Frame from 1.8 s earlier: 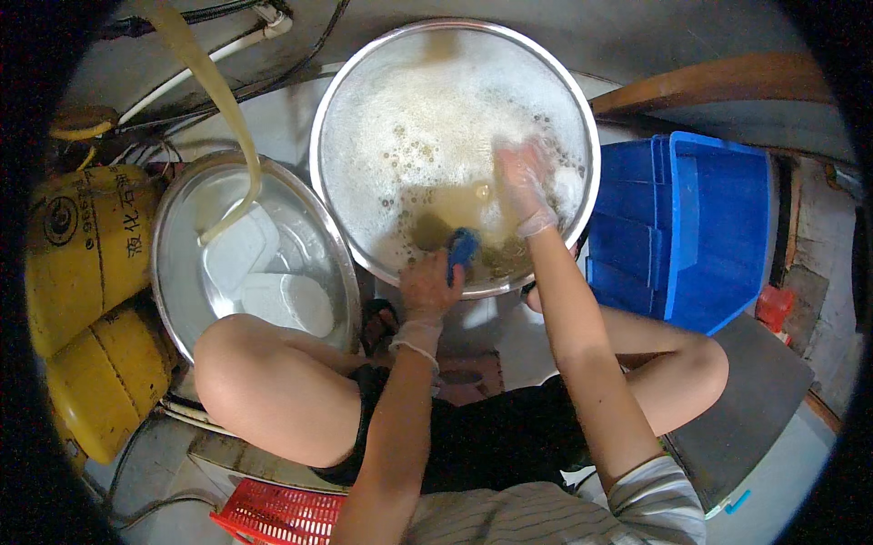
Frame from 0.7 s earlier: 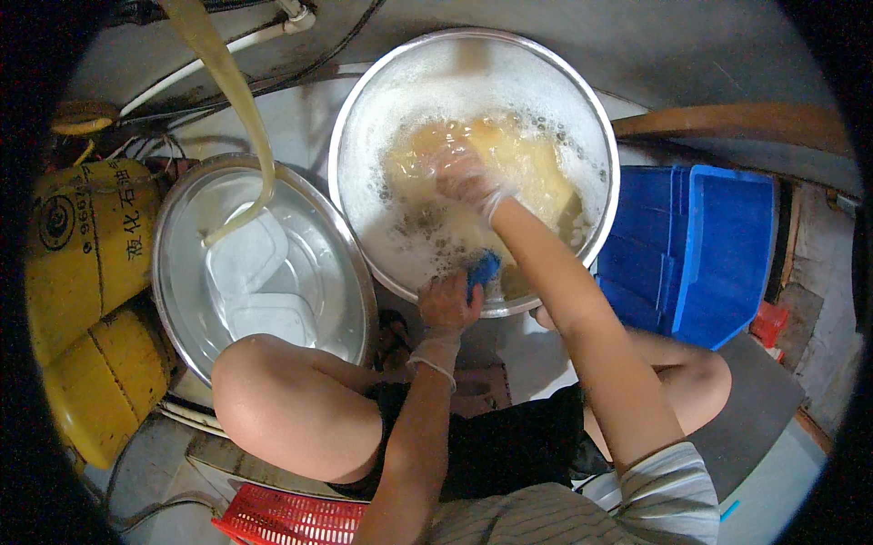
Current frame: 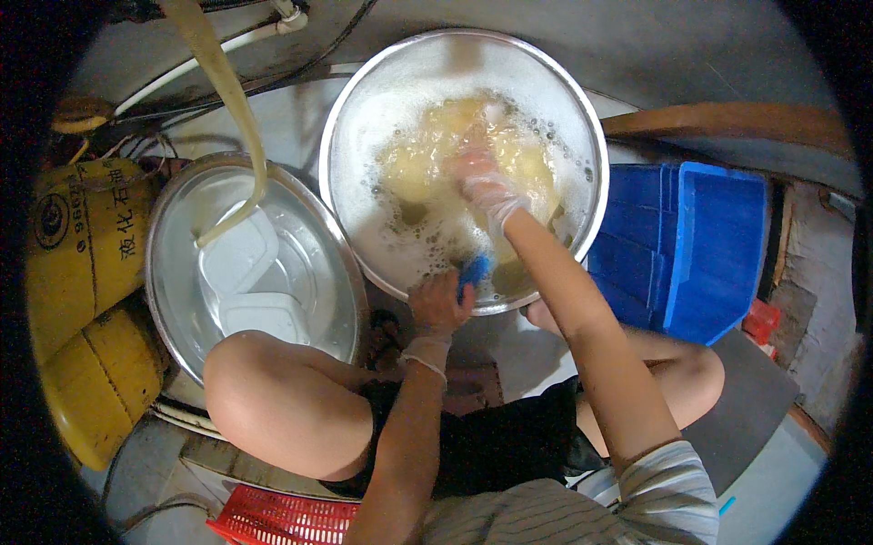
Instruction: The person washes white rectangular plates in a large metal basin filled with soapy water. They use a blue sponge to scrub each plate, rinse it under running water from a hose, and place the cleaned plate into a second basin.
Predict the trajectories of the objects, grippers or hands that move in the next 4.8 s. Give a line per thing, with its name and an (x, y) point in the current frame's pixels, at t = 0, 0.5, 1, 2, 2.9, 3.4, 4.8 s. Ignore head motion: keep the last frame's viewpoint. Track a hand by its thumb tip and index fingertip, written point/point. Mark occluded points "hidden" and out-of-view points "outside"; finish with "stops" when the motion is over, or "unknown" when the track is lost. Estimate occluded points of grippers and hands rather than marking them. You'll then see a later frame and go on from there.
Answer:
blue scrubbing cloth: (473, 271) (462, 281) (470, 267) (466, 261) (532, 265) (503, 261) (535, 261)
white rectangular plate: hidden hidden hidden (480, 210) (525, 224) (484, 243) (517, 271)
left hand: (466, 284)/(453, 276) (463, 284)/(448, 276) (461, 279)/(448, 271) (463, 275)/(445, 272) (509, 288)/(520, 245) (507, 294)/(508, 258) (532, 298)/(534, 264)
right hand: (478, 151)/(486, 149) (428, 208)/(441, 202) (510, 220)/(513, 203) (496, 235)/(494, 242) (549, 262)/(538, 259) (526, 286)/(518, 272) (593, 277)/(569, 267)

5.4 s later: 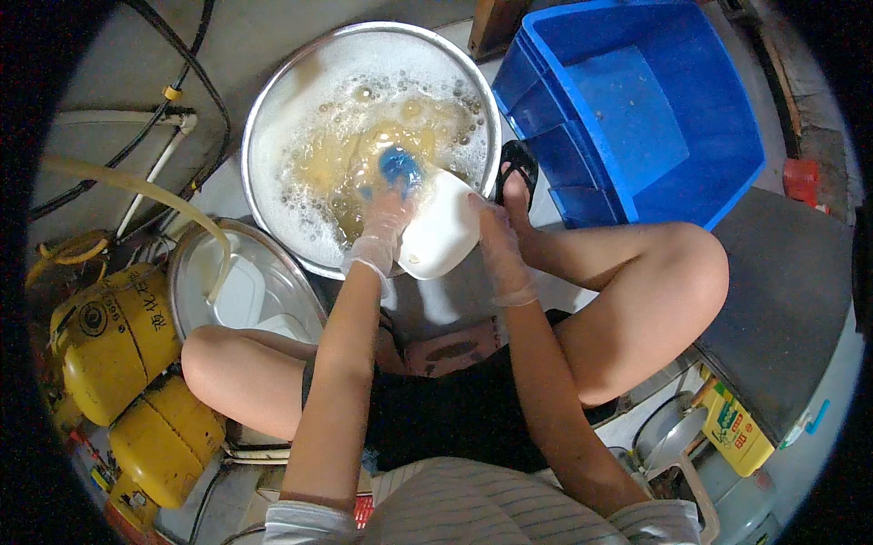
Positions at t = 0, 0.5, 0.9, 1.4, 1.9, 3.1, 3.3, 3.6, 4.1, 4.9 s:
blue scrubbing cloth: (398, 168) (464, 218) (424, 188) (384, 175) (430, 216) (382, 207) (381, 221) (387, 189) (411, 162) (384, 151)
white rectangular plate: (427, 222) (420, 221) (430, 231) (427, 221) (429, 223) (406, 218) (423, 217) (422, 204) (413, 202) (404, 200)
left hand: (419, 193)/(401, 176) (476, 258)/(464, 233) (446, 213)/(424, 194) (409, 197)/(387, 190) (453, 250)/(438, 224) (379, 215)/(377, 208) (357, 200)/(378, 200) (401, 216)/(385, 200) (416, 155)/(408, 157) (370, 128)/(384, 143)
right hand: (478, 191)/(465, 191) (487, 196)/(471, 196) (484, 189)/(466, 194) (470, 193)/(461, 194) (480, 179)/(469, 176) (439, 201)/(430, 175) (470, 202)/(465, 181) (443, 222)/(446, 209) (420, 229)/(425, 218) (415, 247)/(427, 229)

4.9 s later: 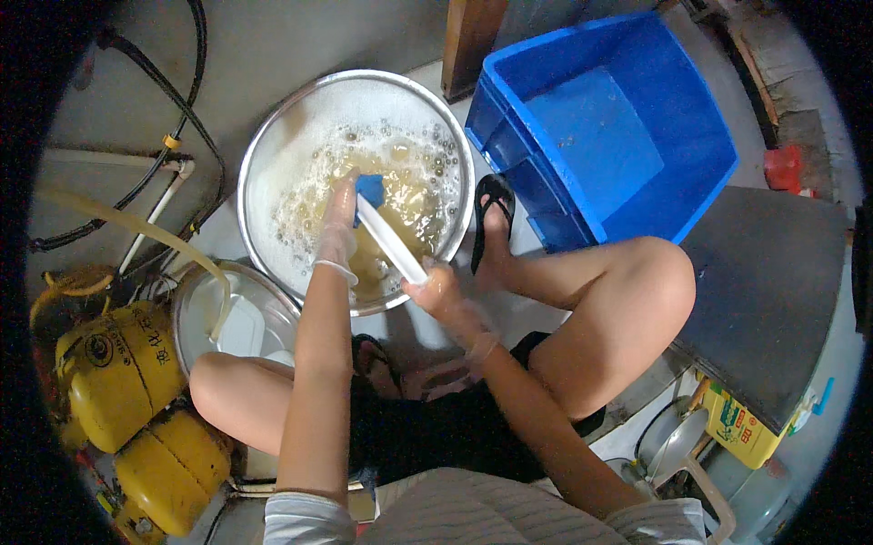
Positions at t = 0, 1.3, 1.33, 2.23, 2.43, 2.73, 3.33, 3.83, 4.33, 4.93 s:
blue scrubbing cloth: (368, 192) (289, 240) (289, 238) (283, 230) (299, 270) (352, 234) (303, 223) (335, 225) (393, 312) (338, 249)
white rectangular plate: (389, 238) (322, 267) (325, 265) (332, 291) (332, 270) (312, 258) (299, 318) (297, 295) (338, 201) (378, 212)
left hand: (354, 172)/(368, 185) (259, 213)/(296, 219) (261, 212)/(298, 218) (253, 209)/(289, 205) (272, 242)/(293, 224) (329, 250)/(350, 238) (286, 239)/(305, 227) (312, 251)/(331, 243) (377, 269)/(393, 265) (366, 258)/(363, 262)
right hand: (402, 281)/(412, 264) (344, 300)/(350, 280) (342, 298)/(348, 277) (368, 327)/(365, 306) (359, 314)/(364, 289) (340, 323)/(352, 318) (358, 387)/(359, 381) (355, 366)/(354, 362) (362, 250)/(363, 236) (418, 204)/(418, 202)

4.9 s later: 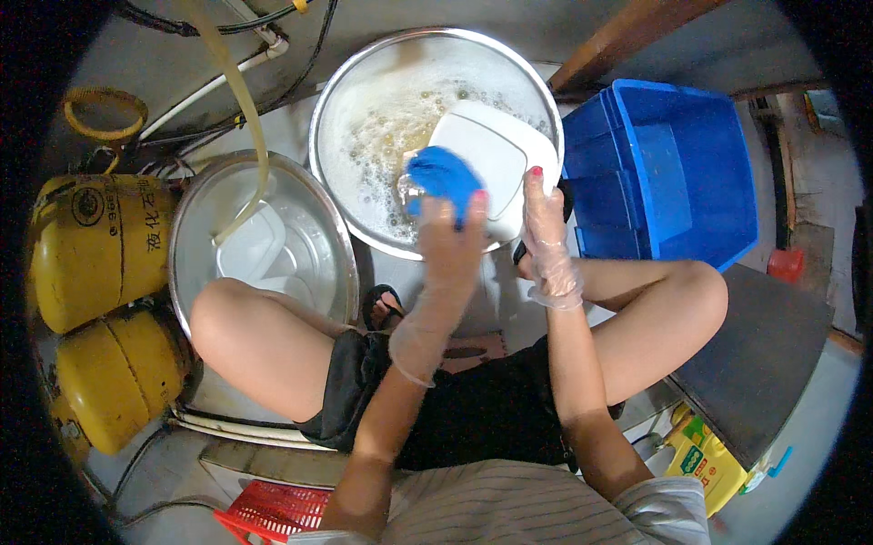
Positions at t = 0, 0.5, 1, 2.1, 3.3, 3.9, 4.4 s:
blue scrubbing cloth: (442, 180) (421, 121) hidden (434, 212) (430, 212) (434, 209) (487, 220)
white rectangular plate: (484, 163) (495, 170) (349, 182) (312, 250) stops
white rectangular plate: hidden hidden hidden (459, 182) (460, 168) (488, 192) (468, 214)
left hand: (472, 198)/(459, 203) (453, 125)/(441, 127) (440, 221)/(428, 216) (453, 222)/(439, 226) (451, 219)/(434, 226) (448, 215)/(439, 219) (496, 250)/(480, 225)
right hand: (529, 171)/(517, 172) (528, 191)/(523, 203) (362, 168)/(380, 187) (480, 205)/(480, 202) (478, 201)/(470, 211) (526, 200)/(525, 201) (536, 214)/(527, 204)

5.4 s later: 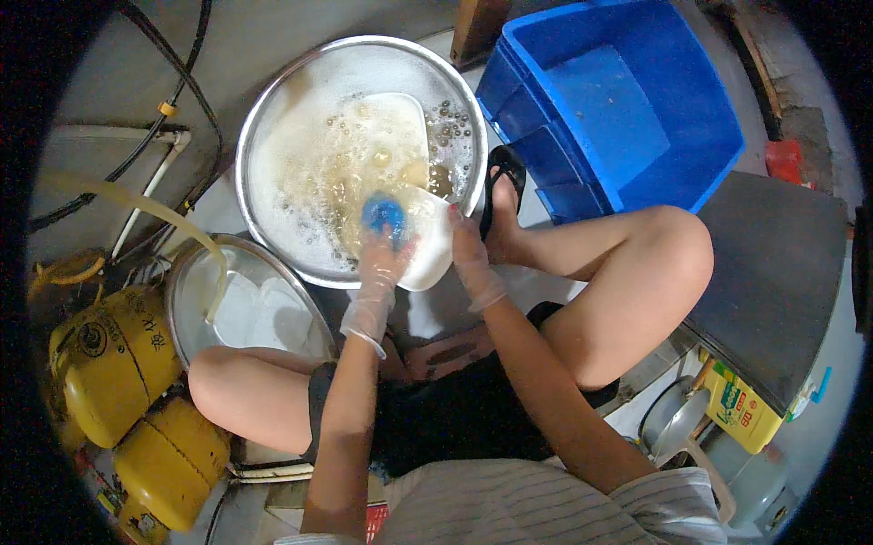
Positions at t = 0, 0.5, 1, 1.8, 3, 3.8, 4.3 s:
blue scrubbing cloth: (383, 215) (433, 221) (402, 184) (421, 201) (344, 228) (415, 243) (404, 193)
white rectangular plate: (409, 237) (393, 228) (404, 229) (395, 226) (397, 237) (390, 225) (400, 230)
left hand: (413, 240)/(384, 224) (450, 251)/(437, 234) (420, 199)/(398, 194) (443, 229)/(420, 210) (364, 243)/(349, 253) (433, 265)/(414, 266) (424, 211)/(401, 209)

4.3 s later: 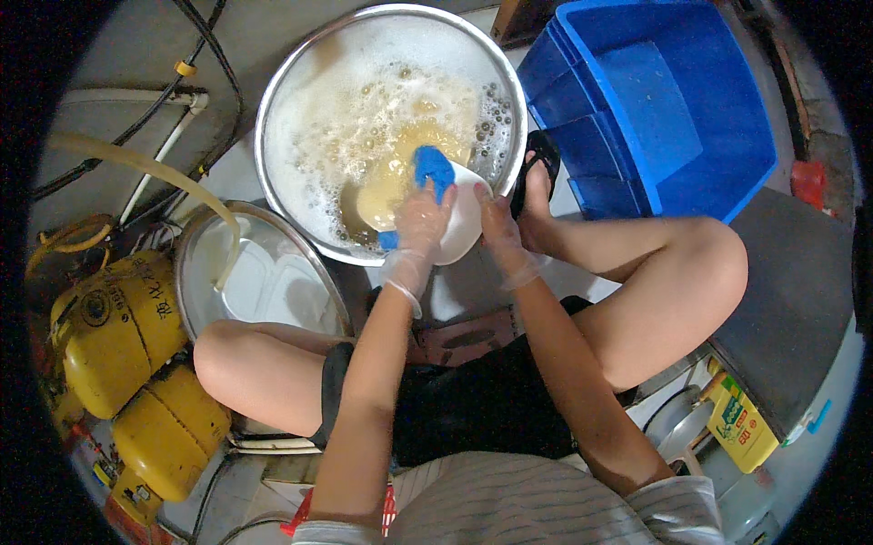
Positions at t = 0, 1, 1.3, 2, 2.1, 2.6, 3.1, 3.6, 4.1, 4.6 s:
blue scrubbing cloth: (432, 170) (393, 182) (397, 187) (419, 190) (427, 196) (392, 197) (377, 194) (339, 182) (341, 171) (297, 185)
white rectangular plate: (426, 208) (421, 208) (426, 207) (437, 214) (438, 219) (423, 228) (401, 240) (392, 269) (372, 259) (362, 259)
left hand: (452, 191)/(428, 187) (405, 191)/(400, 196) (407, 194)/(408, 202) (433, 216)/(422, 211) (429, 209)/(416, 211) (392, 205)/(394, 213) (339, 189)/(377, 172) (299, 170)/(334, 170) (304, 182)/(325, 192) (264, 184)/(295, 176)
right hand: (476, 184)/(472, 197) (439, 243)/(430, 182) (456, 213)/(445, 186) (453, 224)/(455, 218) (445, 227)/(448, 220) (416, 249)/(421, 240) (422, 268)/(424, 249) (427, 311)/(424, 287) (417, 333)/(425, 313) (423, 329)/(432, 297)

